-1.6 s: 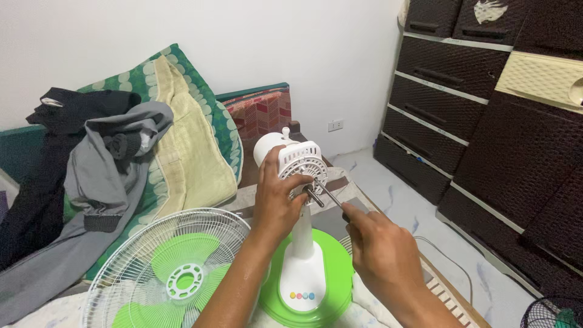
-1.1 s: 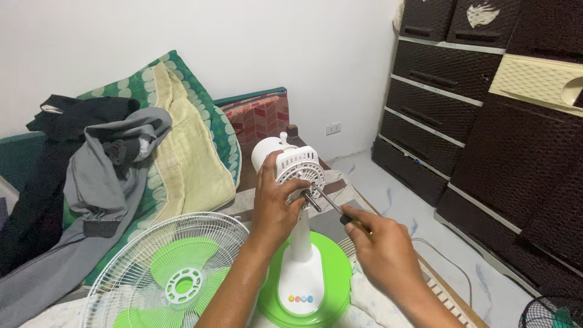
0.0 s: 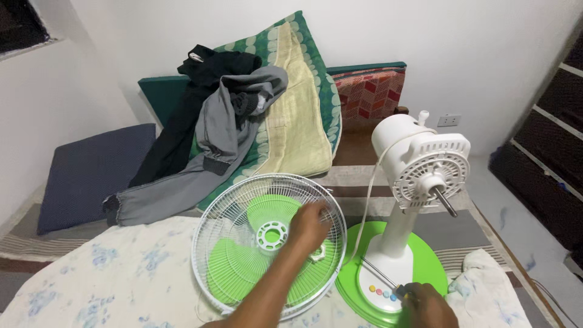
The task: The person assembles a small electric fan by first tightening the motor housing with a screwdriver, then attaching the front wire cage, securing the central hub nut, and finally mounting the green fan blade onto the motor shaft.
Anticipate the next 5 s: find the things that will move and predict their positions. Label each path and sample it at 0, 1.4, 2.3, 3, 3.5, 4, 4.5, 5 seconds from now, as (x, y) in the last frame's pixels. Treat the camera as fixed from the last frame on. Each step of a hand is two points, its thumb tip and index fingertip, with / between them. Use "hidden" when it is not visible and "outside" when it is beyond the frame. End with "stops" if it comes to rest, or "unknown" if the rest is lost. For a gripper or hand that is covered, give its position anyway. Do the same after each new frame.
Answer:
white wire fan guard with open hub: (271, 236) (271, 236) (276, 213) (337, 85) (440, 180) (436, 200) (446, 204) (440, 196)
white plastic hub nut: (317, 252) (318, 246) (300, 188) (280, 173) (296, 175) (315, 183) (360, 167) (399, 131)
left hand: (331, 223)/(328, 206) (321, 256)/(314, 240) (311, 197)/(305, 183) (283, 181)/(276, 148) (292, 175)/(291, 173) (303, 180)/(302, 172) (314, 178)/(323, 149) (322, 146)/(332, 117)
right hand: (402, 299)/(406, 288) (346, 278)/(350, 280) (321, 245)/(326, 251) (433, 197)/(427, 215) (496, 258)/(491, 248) (467, 261)/(464, 252) (440, 258)/(439, 251) (413, 260)/(414, 253)

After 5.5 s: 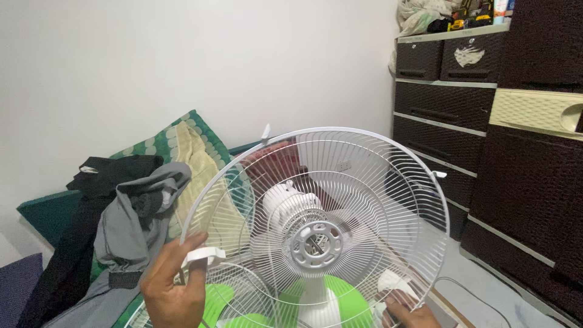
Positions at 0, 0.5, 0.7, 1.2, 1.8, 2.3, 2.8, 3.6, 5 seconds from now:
white wire fan guard with open hub: (316, 245) (317, 240) (319, 244) (330, 254) (317, 236) (317, 231) (317, 232) (317, 232) (310, 239)
white plastic hub nut: (204, 256) (210, 281) (214, 285) (224, 293) (223, 282) (238, 283) (240, 286) (255, 298) (229, 264)
left hand: (202, 258)/(201, 237) (207, 281)/(206, 260) (213, 279)/(211, 266) (222, 287)/(222, 270) (223, 278)/(214, 256) (234, 284)/(234, 267) (235, 290)/(238, 271) (249, 302)/(248, 288) (218, 273)/(225, 247)
right hand: (384, 292)/(388, 277) (414, 270)/(415, 280) (418, 268)/(421, 278) (425, 283)/(427, 291) (410, 264)/(415, 270) (424, 239)/(422, 246) (427, 220)/(429, 229) (417, 181)/(425, 186) (358, 153)/(363, 154)

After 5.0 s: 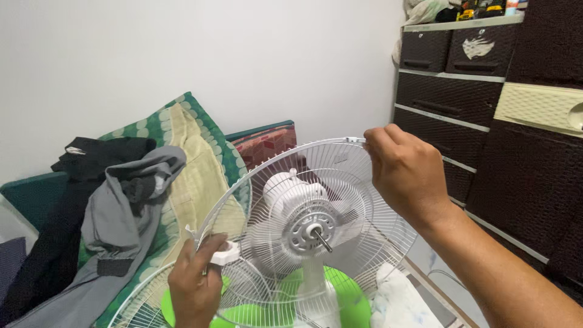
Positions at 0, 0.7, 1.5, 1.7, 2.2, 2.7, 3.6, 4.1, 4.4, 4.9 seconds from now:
white plastic hub nut: (225, 253) (227, 260) (230, 262) (232, 266) (233, 271) (235, 271) (235, 266) stops
left hand: (214, 262)/(221, 235) (227, 252)/(222, 240) (229, 255)/(224, 243) (230, 258)/(226, 246) (231, 267)/(228, 252) (235, 265)/(230, 252) (230, 271)/(229, 246) (232, 262)/(229, 244) (225, 275)/(225, 241) (234, 267)/(227, 239)
right hand: (366, 142)/(371, 143) (426, 205)/(429, 186) (420, 198)/(427, 167) (416, 197)/(424, 164) (409, 204)/(415, 168) (409, 209)/(423, 169) (401, 196)/(422, 159) (397, 206)/(430, 161) (335, 238)/(349, 209) (319, 241)/(324, 219)

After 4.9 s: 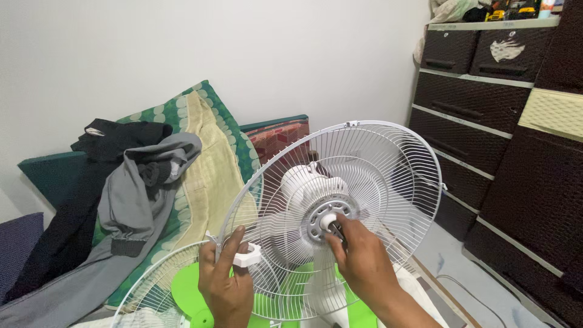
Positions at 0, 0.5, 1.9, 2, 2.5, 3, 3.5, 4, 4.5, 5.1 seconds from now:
white plastic hub nut: (248, 256) (250, 257) (251, 261) (251, 261) (257, 262) (257, 265) (256, 269) (302, 270) (318, 251) (320, 245)
left hand: (243, 256)/(239, 228) (248, 251)/(241, 230) (248, 258)/(237, 229) (248, 258)/(238, 230) (259, 254)/(244, 230) (256, 257)/(251, 238) (257, 261)/(251, 242) (292, 270)/(293, 236) (312, 251)/(312, 239) (322, 245)/(332, 240)

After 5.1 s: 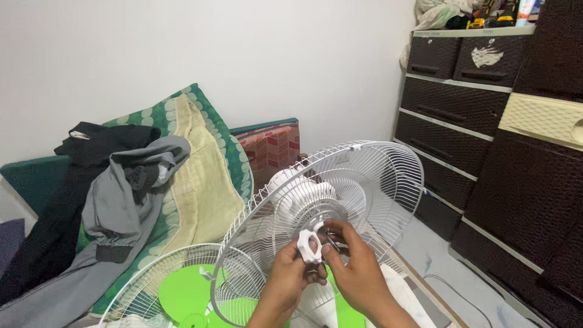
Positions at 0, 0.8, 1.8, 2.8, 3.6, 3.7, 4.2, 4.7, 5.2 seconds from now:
white plastic hub nut: (310, 247) (334, 245) (325, 232) (335, 228) (331, 225) stops
left hand: (312, 248)/(321, 242) (303, 266)/(307, 260) (236, 248)/(229, 224) (238, 247)/(236, 232) (237, 237)/(235, 225) (237, 238)/(236, 223) (236, 236)/(234, 223) stops
right hand: (325, 248)/(327, 225) (325, 261)/(331, 228) (315, 248)/(331, 220) (328, 245)/(340, 214) (323, 242)/(337, 213) (322, 241)/(337, 212) (319, 237)/(340, 218) (319, 235)/(339, 219) (320, 239)/(344, 211)

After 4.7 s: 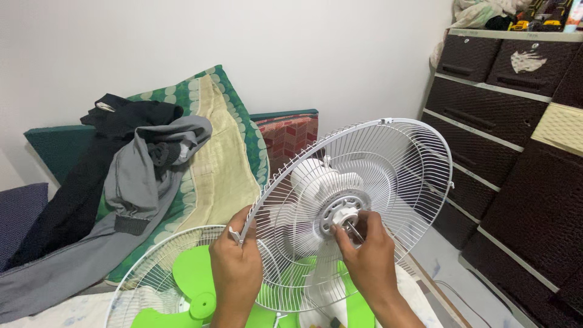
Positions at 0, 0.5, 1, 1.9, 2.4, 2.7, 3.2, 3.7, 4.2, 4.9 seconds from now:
right hand: (334, 228)/(356, 214) (335, 233)/(362, 207) (337, 234)/(363, 217) (335, 235)/(353, 214) (342, 225)/(358, 224) (346, 230)/(357, 239) (343, 235)/(359, 224) (332, 229)/(357, 222) (334, 228)/(361, 209) (332, 232)/(353, 214)

